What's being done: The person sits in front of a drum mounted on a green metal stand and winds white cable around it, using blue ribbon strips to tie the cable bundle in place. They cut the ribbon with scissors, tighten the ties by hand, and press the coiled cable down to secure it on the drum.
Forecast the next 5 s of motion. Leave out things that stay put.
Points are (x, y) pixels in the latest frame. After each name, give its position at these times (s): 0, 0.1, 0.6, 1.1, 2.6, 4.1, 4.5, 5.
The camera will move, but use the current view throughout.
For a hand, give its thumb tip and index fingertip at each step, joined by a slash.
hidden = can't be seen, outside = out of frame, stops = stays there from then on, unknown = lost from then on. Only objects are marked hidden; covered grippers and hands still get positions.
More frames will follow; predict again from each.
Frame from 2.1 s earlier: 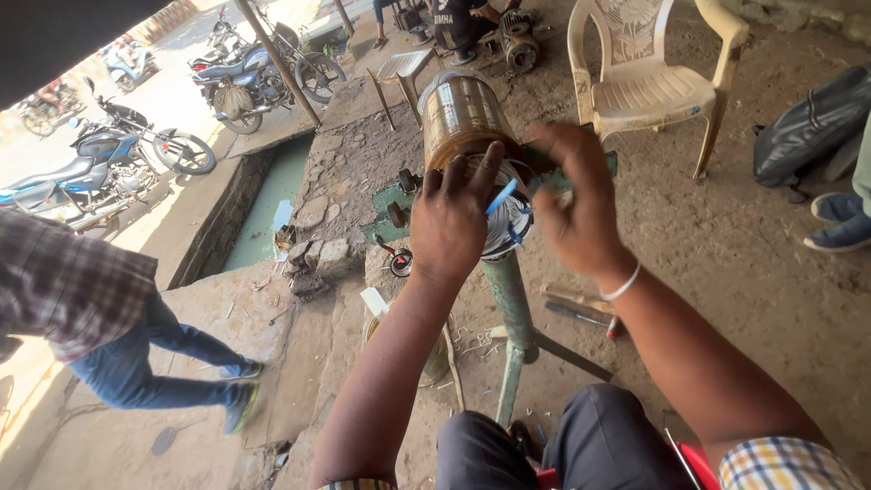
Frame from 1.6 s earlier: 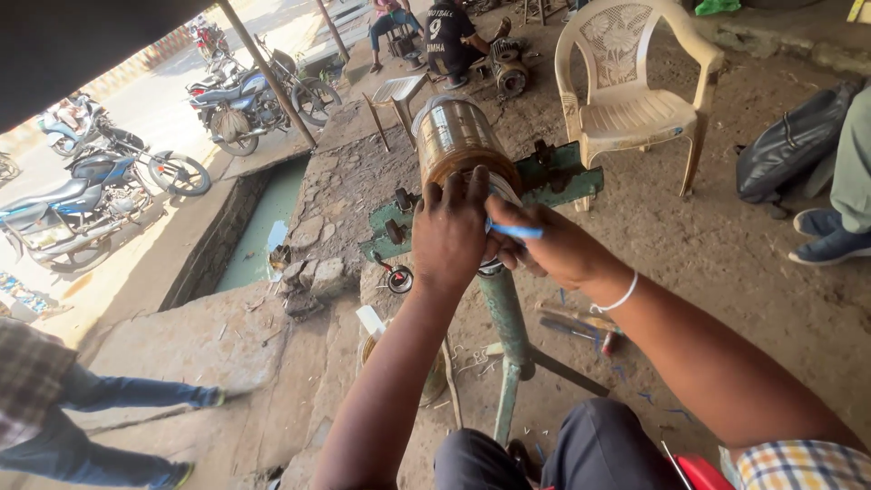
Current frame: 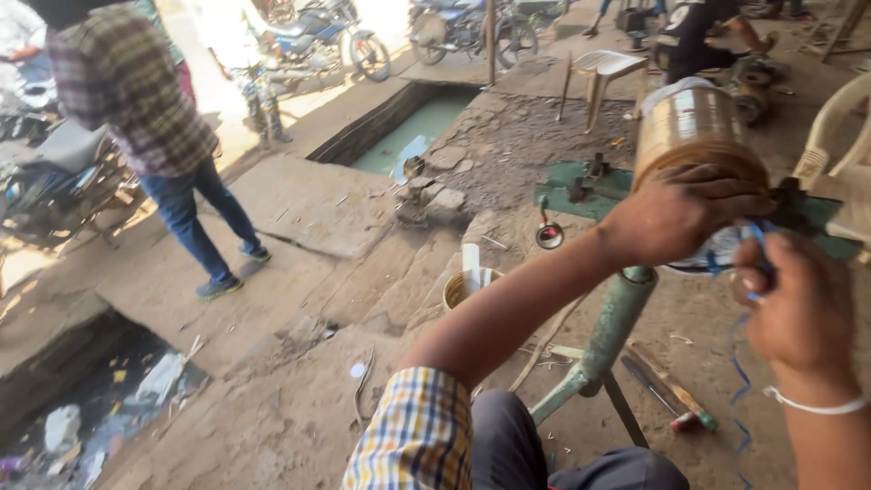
blue ribbon strip: (753, 252) (786, 212) (761, 385) (750, 360) (700, 333) (684, 328) (690, 333) (693, 335)
left hand: (724, 221)/(771, 196) (742, 224)/(771, 196) (761, 221)/(783, 195) (756, 223)/(773, 197) (745, 251)/(768, 241) (717, 259)/(734, 245) (730, 247)/(735, 235) (716, 241)/(719, 227)
right hand: (780, 243)/(759, 257) (798, 247)/(773, 258) (782, 231)/(756, 234) (782, 279)/(793, 288) (754, 255)/(737, 268) (739, 249)/(722, 263) (753, 250)/(731, 268) (742, 251)/(725, 271)

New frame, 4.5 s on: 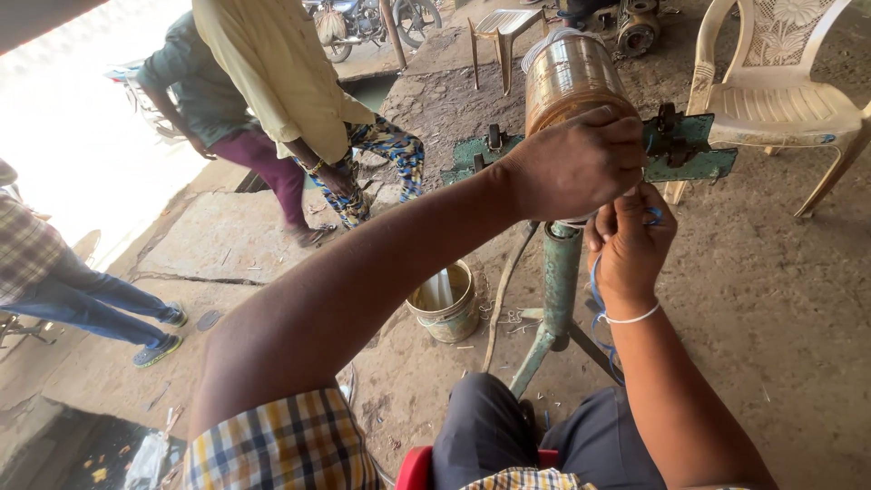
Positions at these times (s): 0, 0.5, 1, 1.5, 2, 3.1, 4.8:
blue ribbon strip: (596, 279) (599, 280) (600, 281) (605, 240) (571, 314) (687, 283) (589, 174)
left hand: (609, 187)/(611, 174) (598, 184)/(597, 170) (567, 223)/(571, 213) (607, 148)/(610, 146) (607, 108)/(622, 126) (603, 184)/(612, 167) (558, 209)/(567, 188)
right hand: (627, 185)/(615, 207) (619, 189)/(612, 211) (611, 192)/(600, 187) (603, 187)/(613, 173) (590, 210)/(576, 215) (629, 193)/(635, 194) (622, 217)/(646, 201)

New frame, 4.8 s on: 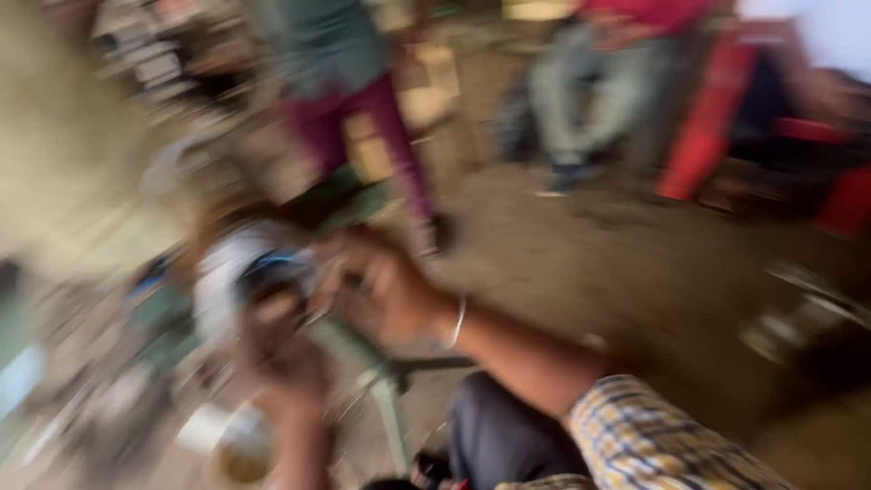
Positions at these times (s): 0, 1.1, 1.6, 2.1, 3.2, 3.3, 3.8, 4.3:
blue ribbon strip: (286, 259) (350, 215) (350, 215) (350, 215) (320, 337) (315, 332) (291, 326) (268, 279)
red-handled scissors: hidden (556, 397) (477, 419) (484, 392) (447, 346) (421, 356) (329, 338) (296, 292)
left hand: (280, 313)/(274, 287) (380, 410)/(379, 406) (455, 405)/(468, 402) (469, 365)/(470, 361) (273, 236)/(255, 238) (266, 231)/(261, 244) (265, 239)/(259, 264) (266, 247)/(272, 248)
right hand: (333, 286)/(339, 260) (535, 394)/(539, 391) (489, 398)/(473, 402) (499, 433)/(488, 424) (490, 373)/(448, 383) (474, 375)/(424, 388) (396, 351)/(349, 385) (364, 315)/(317, 355)

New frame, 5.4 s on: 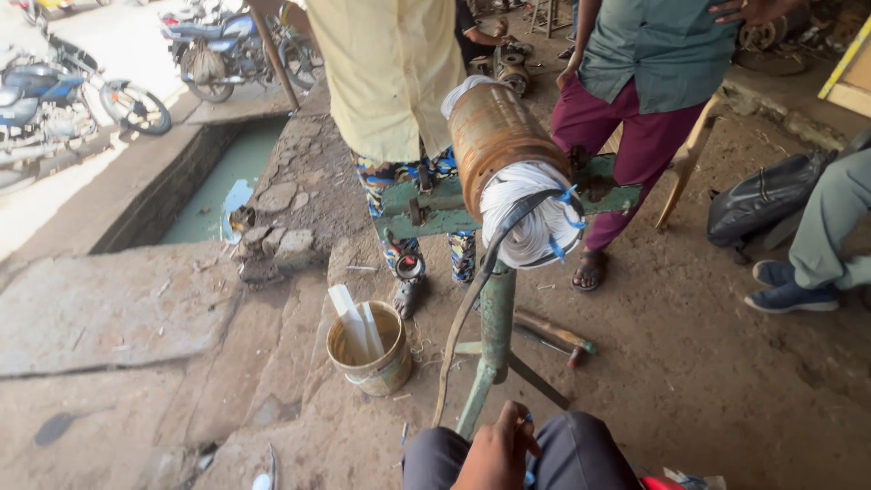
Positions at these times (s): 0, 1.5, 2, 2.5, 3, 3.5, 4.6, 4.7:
blue ribbon strip: (528, 470) (591, 287) (579, 293) (550, 225) (547, 230) (542, 229) (610, 228) (590, 219)
left hand: (526, 426)/(527, 421) (510, 242)/(477, 189) (518, 216)/(540, 153) (530, 240)/(551, 164) (512, 238)/(530, 179) (518, 234)/(511, 178) (543, 228)/(545, 177) (544, 218)/(546, 174)
right hand: (642, 470)/(671, 457) (518, 198)/(514, 189) (563, 196)/(552, 162) (574, 208)/(565, 169) (580, 211)/(566, 169) (568, 209)/(563, 171) (570, 208)/(564, 164) (575, 201)/(567, 170)

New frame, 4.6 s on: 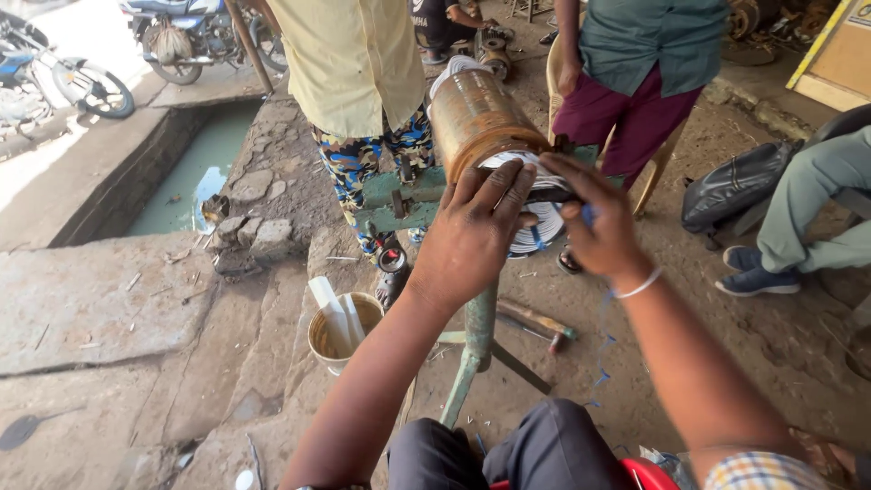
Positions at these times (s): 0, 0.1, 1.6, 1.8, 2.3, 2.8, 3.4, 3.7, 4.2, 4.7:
blue ribbon strip: (591, 218) (574, 209) (537, 133) (542, 140) (631, 256) (580, 250) (542, 222) (613, 218) (583, 236) (582, 238)
left hand: (524, 220)/(526, 167) (526, 209)/(527, 164) (498, 185)/(508, 160) (500, 189)/(503, 166) (495, 183)/(502, 161) (494, 189)/(501, 166) (504, 196)/(504, 166) (492, 194)/(496, 170) stops
right hand: (552, 199)/(546, 153) (556, 192)/(548, 159) (583, 138)/(565, 115) (586, 142)/(559, 117) (556, 157)/(528, 141) (520, 161)/(510, 155) (538, 229)/(547, 203) (675, 164)/(680, 149) (555, 139)/(548, 129) (555, 134)/(543, 124)

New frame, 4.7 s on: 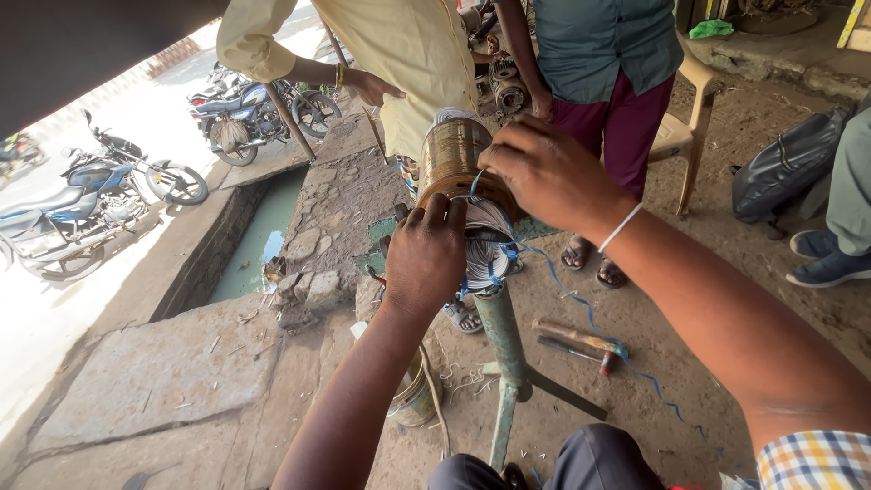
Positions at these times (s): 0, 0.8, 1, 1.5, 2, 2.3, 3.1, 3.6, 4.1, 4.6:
blue ribbon strip: (547, 261) (552, 273) (552, 275) (534, 257) (500, 252) (507, 226) (493, 247) (481, 248) (501, 241) (523, 271)
left hand: (453, 229)/(456, 209) (457, 230)/(458, 202) (458, 232)/(461, 202) (465, 234)/(458, 206) (469, 240)/(466, 183) (469, 231)/(462, 183) (465, 220)/(470, 190) (466, 235)/(477, 187) (482, 240)/(481, 222) (491, 216)/(492, 211)
right hand: (500, 168)/(486, 161) (497, 196)/(467, 191) (487, 199)/(459, 178) (502, 200)/(497, 180) (499, 243)/(506, 203) (523, 205)/(519, 204) (483, 269)/(495, 286) (479, 268)/(492, 289) (530, 259)/(518, 274) (599, 183)/(562, 226)

